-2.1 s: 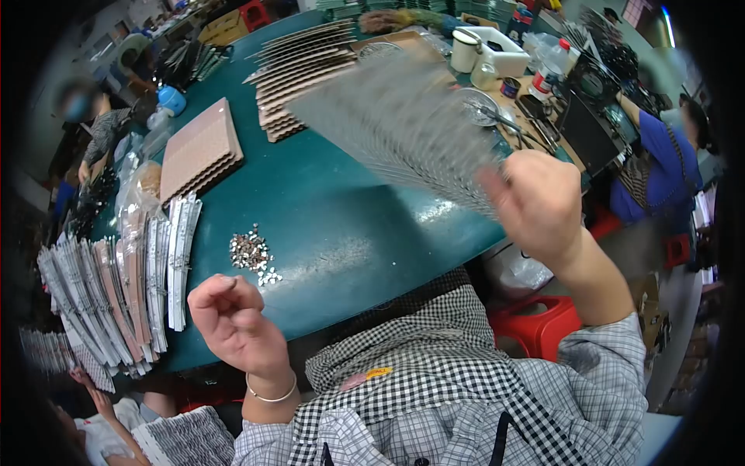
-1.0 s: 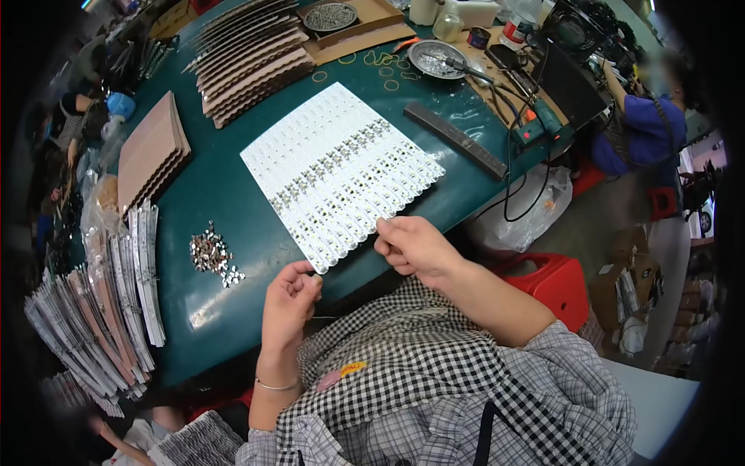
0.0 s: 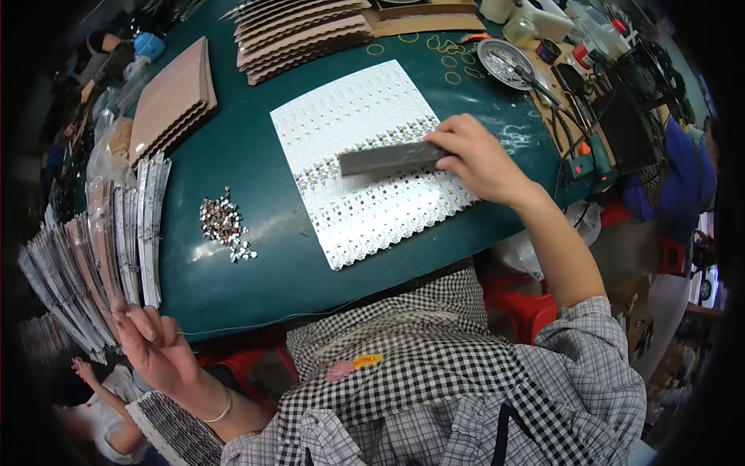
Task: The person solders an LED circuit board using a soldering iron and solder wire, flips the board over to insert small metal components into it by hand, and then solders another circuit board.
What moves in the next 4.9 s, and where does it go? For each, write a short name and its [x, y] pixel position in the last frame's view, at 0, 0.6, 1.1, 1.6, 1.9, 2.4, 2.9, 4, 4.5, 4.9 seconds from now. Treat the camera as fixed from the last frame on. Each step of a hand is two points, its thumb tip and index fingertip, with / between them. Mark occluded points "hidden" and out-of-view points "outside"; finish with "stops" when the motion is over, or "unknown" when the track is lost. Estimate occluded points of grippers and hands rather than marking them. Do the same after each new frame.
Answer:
dark flat metal bar: [398, 157] [373, 180] [387, 172] stops
soldering iron: [539, 86] [539, 86] [539, 86] [539, 86] [539, 86] [539, 86] [552, 82] [527, 180] [523, 179] [521, 182]
thin solder wire: [192, 333] [166, 333] hidden hidden hidden hidden hidden [457, 162] stops
left hand: [119, 322]/[121, 303] [99, 324]/[100, 310] [68, 306]/[74, 306] [67, 352]/[77, 352] unknown
right hand: [439, 166]/[431, 141] [414, 175]/[401, 154] outside outside unknown

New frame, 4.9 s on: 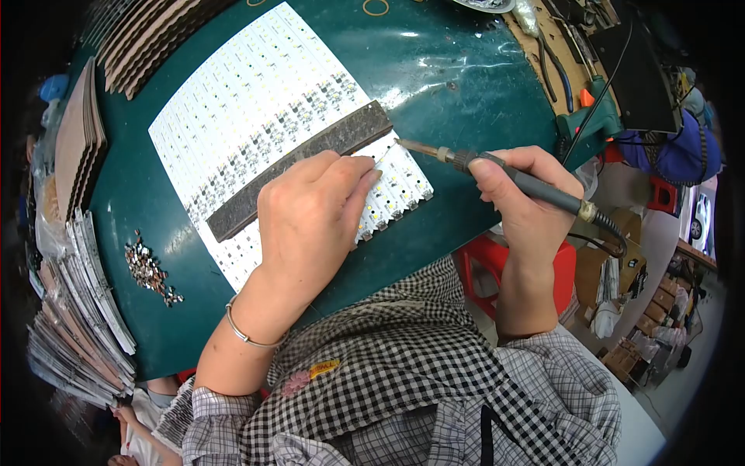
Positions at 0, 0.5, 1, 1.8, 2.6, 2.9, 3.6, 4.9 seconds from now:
soldering iron: [495, 169] [488, 182] [479, 178] [476, 179] [474, 174] [477, 176] [454, 184] [448, 193]
thin solder wire: [380, 160] [363, 167] [363, 167] [352, 176] [341, 183] [340, 181] [350, 173] [333, 189]
left hand: [365, 175]/[364, 168] [348, 183]/[344, 180] [349, 180]/[347, 176] [337, 190]/[333, 186] [323, 196]/[320, 192] [322, 193]/[321, 186] [336, 186]/[335, 179] [320, 204]/[314, 201]
right hand: [473, 161]/[488, 153] [470, 182]/[482, 166] [457, 171]/[470, 155] [462, 170]/[476, 160] [465, 161]/[476, 154] [478, 163]/[490, 150] [442, 171]/[457, 160] [443, 193]/[452, 170]

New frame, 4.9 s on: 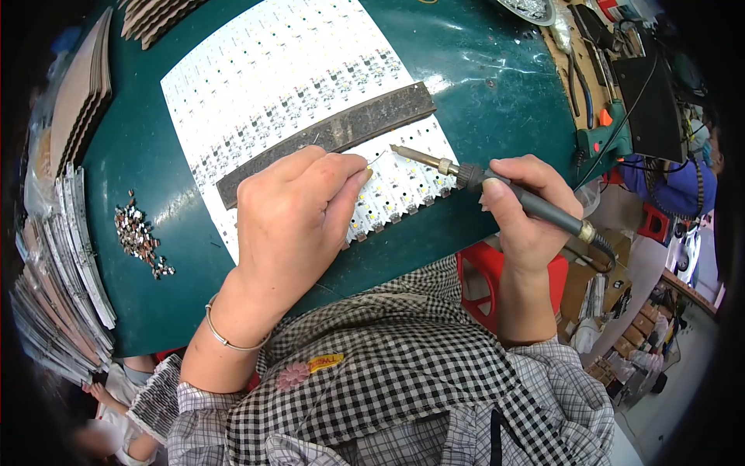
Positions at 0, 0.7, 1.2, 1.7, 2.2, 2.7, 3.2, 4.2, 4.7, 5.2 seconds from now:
soldering iron: [491, 183] [481, 188] [468, 195] [466, 196] [463, 202] [458, 201] [446, 203] [480, 195] [454, 205] [441, 210]
thin solder wire: [374, 162] [379, 156] [354, 167] [358, 165] [363, 163] [335, 179] [342, 171] [310, 202] [317, 195] [311, 192]
left hand: [356, 177]/[352, 173] [361, 170]/[360, 165] [337, 178]/[336, 173] [340, 177]/[338, 170] [345, 174]/[344, 170] [316, 190]/[312, 186] [325, 184]/[324, 179] [291, 211]/[282, 211] [297, 207]/[297, 203] [295, 208]/[294, 204]
right hand: [484, 183]/[494, 162] [476, 188]/[487, 167] [460, 195]/[473, 174] [457, 197]/[471, 176] [453, 201]/[468, 180] [451, 204]/[465, 182] [438, 207]/[452, 185] [473, 196]/[486, 177] [448, 204]/[461, 184] [440, 210]/[456, 185]

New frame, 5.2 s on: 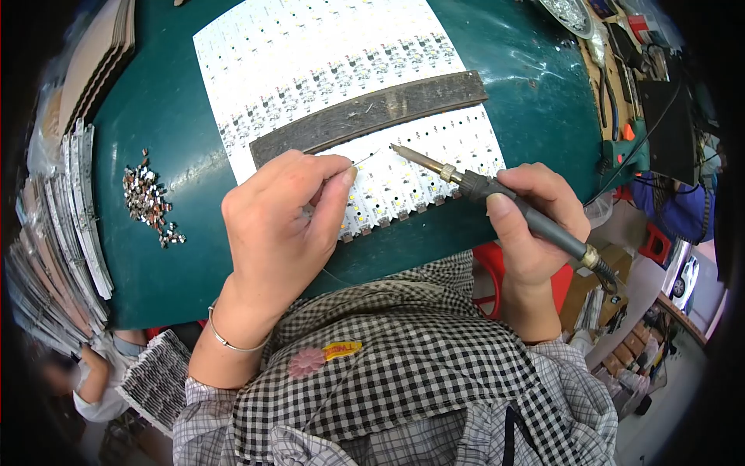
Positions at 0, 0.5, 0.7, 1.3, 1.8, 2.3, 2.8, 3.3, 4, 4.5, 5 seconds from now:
soldering iron: [494, 195] [481, 195] [478, 197] [571, 147] [610, 116] [484, 202] [466, 194] [455, 212] [486, 201] [438, 214] [435, 219]
thin solder wire: [361, 162] [363, 162] [363, 158] [338, 168] [332, 183] [341, 180] [332, 172] [343, 169] [318, 176] [325, 176] [330, 175]
left hand: [340, 177]/[342, 172] [343, 173]/[345, 169] [343, 170]/[345, 166] [324, 185]/[311, 186] [311, 200]/[308, 194] [323, 193]/[315, 193] [313, 185]/[313, 177] [326, 180]/[326, 174] [306, 187]/[294, 187] [308, 189]/[306, 185] [313, 186]/[311, 185]
right hand: [493, 194]/[510, 172] [474, 195]/[489, 177] [471, 197]/[485, 179] [582, 151]/[589, 130] [593, 99]/[613, 90] [474, 200]/[485, 182] [460, 207]/[477, 176] [441, 217]/[456, 192] [476, 208]/[496, 180] [423, 222]/[442, 195] [420, 229]/[438, 198]

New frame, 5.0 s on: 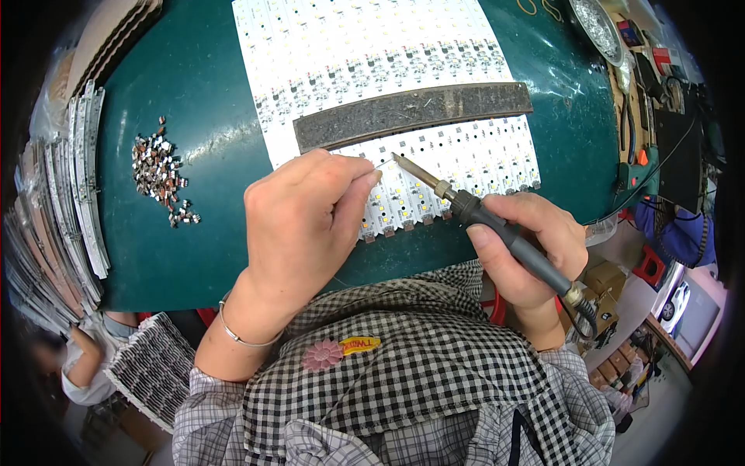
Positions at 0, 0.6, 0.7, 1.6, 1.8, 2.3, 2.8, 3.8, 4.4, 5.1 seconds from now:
soldering iron: [487, 221] [472, 221] [470, 222] [467, 229] [451, 231] [445, 236] [644, 131] [427, 235] [417, 242] [413, 244]
thin solder wire: [382, 165] [357, 173] [356, 172] [328, 181] [335, 180] [343, 178] [333, 182] [312, 192] [318, 184] [291, 195]
left hand: [361, 175]/[362, 173] [334, 186]/[336, 180] [336, 186]/[338, 183] [308, 191]/[307, 186] [315, 194]/[316, 191] [326, 193]/[325, 188] [137, 236]/[130, 223] [292, 208]/[292, 200] [301, 201]/[300, 194] [277, 210]/[271, 205]
right hand: [470, 230]/[493, 201] [455, 229]/[477, 205] [455, 229]/[476, 205] [449, 241]/[471, 208] [434, 244]/[452, 214] [428, 249]/[447, 220] [644, 132]/[653, 111] [424, 250]/[436, 222] [413, 257]/[425, 231] [412, 261]/[426, 232]

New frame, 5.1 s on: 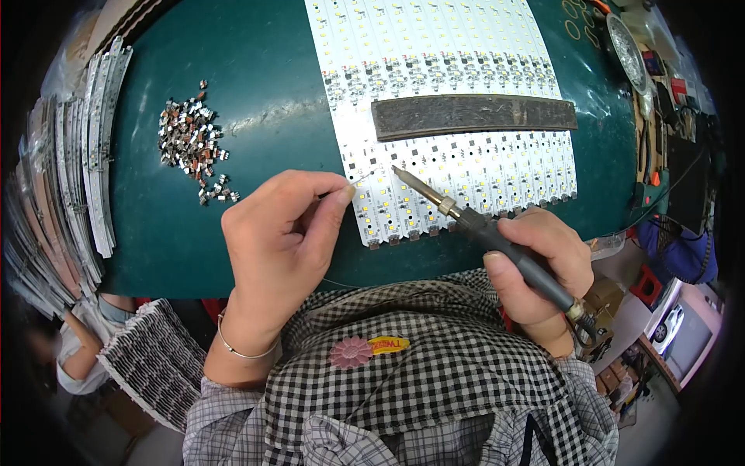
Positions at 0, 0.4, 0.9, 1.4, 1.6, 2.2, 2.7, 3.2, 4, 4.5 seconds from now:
soldering iron: [490, 238] [475, 238] [501, 234] [458, 239] [453, 242] [508, 227] [660, 164] [648, 169] [456, 240] [520, 213]
thin solder wire: [361, 179] [366, 175] [351, 184] [346, 183] [349, 181] [319, 186] [318, 192] [325, 187] [352, 180] [314, 179]
left hand: [341, 193]/[338, 188] [347, 188]/[347, 180] [325, 196]/[316, 201] [323, 195]/[320, 191] [330, 191]/[329, 186] [307, 199]/[301, 194] [302, 199]/[291, 206] [304, 199]/[301, 198] [334, 191]/[334, 185] [294, 194]/[290, 185]
right hand: [485, 254]/[505, 227] [465, 256]/[483, 227] [493, 256]/[515, 225] [451, 259]/[467, 226] [447, 262]/[464, 231] [500, 251]/[524, 211] [661, 175]/[668, 159] [651, 186]/[659, 169] [451, 263]/[471, 234] [524, 244]/[544, 203]

